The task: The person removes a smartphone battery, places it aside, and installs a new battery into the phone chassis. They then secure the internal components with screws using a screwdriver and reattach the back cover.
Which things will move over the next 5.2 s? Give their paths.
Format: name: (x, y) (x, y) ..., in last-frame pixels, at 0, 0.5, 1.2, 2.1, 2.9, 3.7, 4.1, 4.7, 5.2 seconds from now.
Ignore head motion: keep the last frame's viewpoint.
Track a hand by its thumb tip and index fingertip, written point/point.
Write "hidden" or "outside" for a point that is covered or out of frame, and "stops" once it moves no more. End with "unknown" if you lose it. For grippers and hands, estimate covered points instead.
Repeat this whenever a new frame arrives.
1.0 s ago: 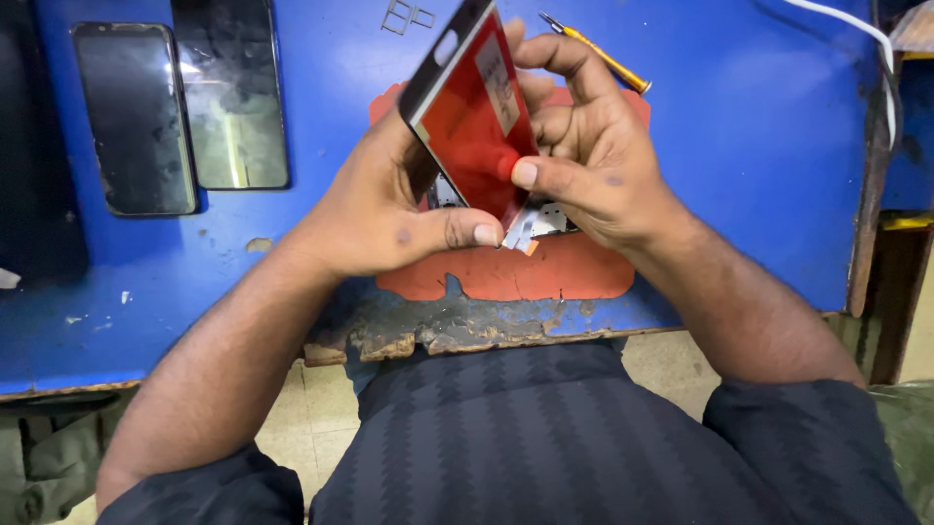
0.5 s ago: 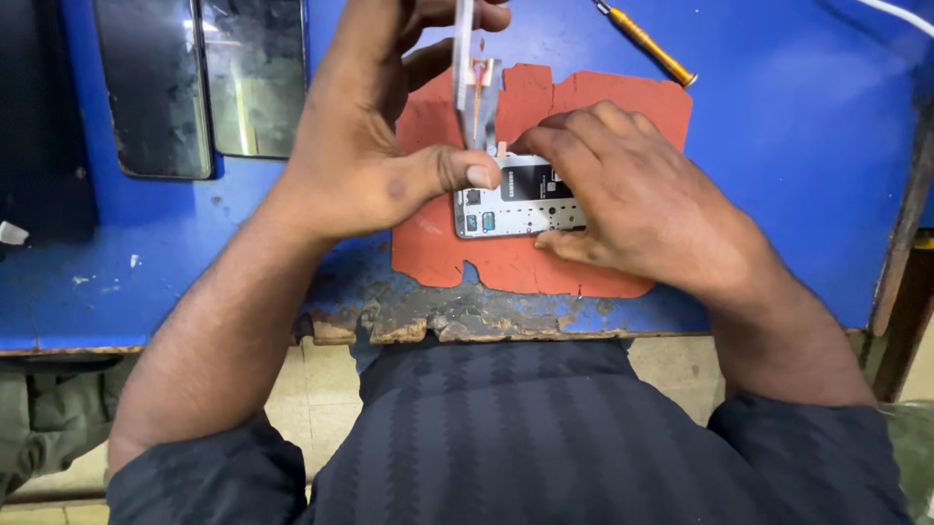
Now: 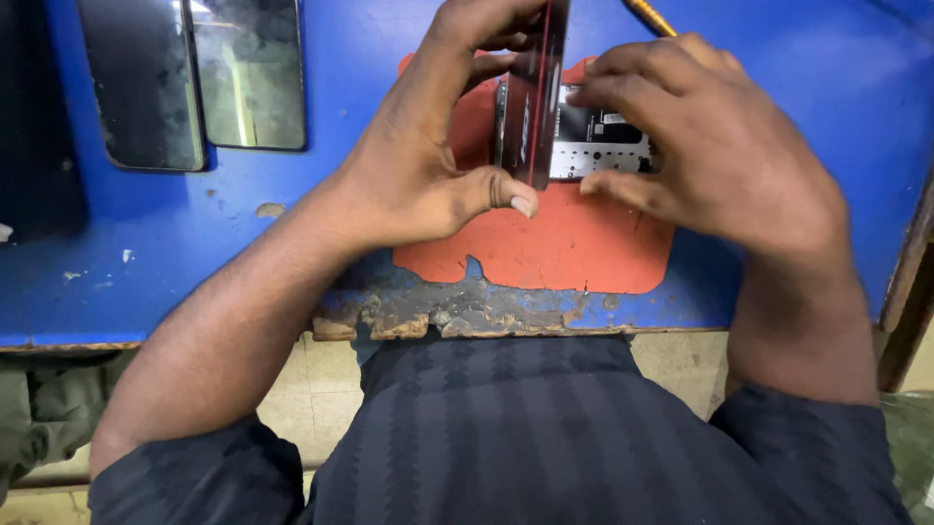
black replacement phone screen with red backing: (537, 90) (558, 158) (563, 171) (562, 169) (557, 165) (569, 175) (568, 174) (561, 168) (574, 156)
left hand: (528, 224)/(514, 18) (552, 217)/(558, 79) (556, 213)/(563, 96) (556, 214)/(564, 94) (532, 207)/(550, 89) (543, 211)/(564, 100) (545, 210)/(566, 97) (551, 217)/(552, 88) (570, 221)/(570, 73)
right hand: (602, 183)/(589, 105) (578, 220)/(581, 202) (563, 218)/(582, 205) (550, 229)/(572, 205) (557, 229)/(568, 204) (563, 228)/(586, 213) (555, 225)/(586, 211) (588, 201)/(585, 168) (563, 221)/(573, 198)

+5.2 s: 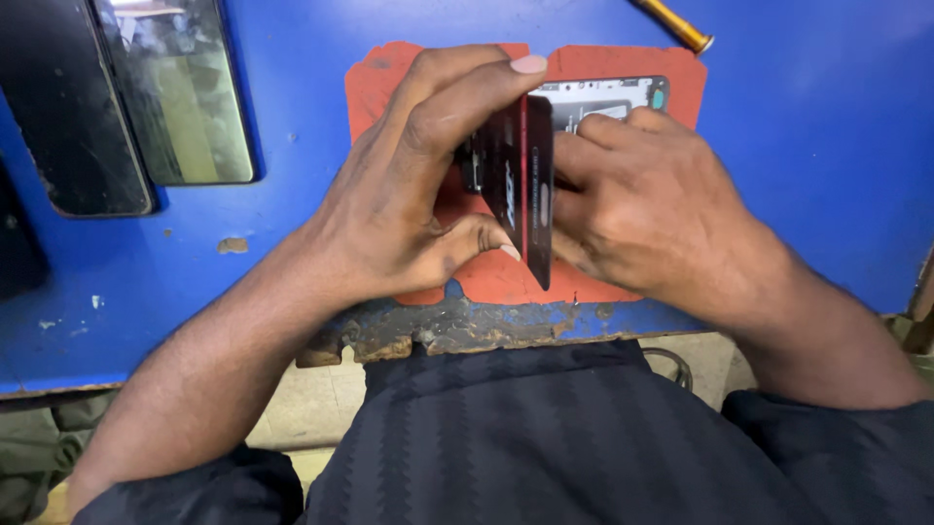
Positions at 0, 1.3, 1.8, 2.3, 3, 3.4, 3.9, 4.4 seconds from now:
black replacement phone screen with red backing: (520, 178) (563, 150) (542, 146) (541, 154) (525, 141) (524, 154) (532, 156) (533, 154)
left hand: (528, 243)/(498, 91) (539, 217)/(569, 45) (453, 145)/(432, 15) (482, 184)/(508, 49) (489, 130)/(484, 107) (490, 135)/(492, 112) stops
right hand: (533, 232)/(542, 206) (589, 209)/(574, 84) (590, 210)/(568, 92) (586, 184)/(582, 92) (527, 175)/(544, 85) (492, 176)/(509, 85) (515, 196)/(519, 79) (514, 191)/(522, 78)

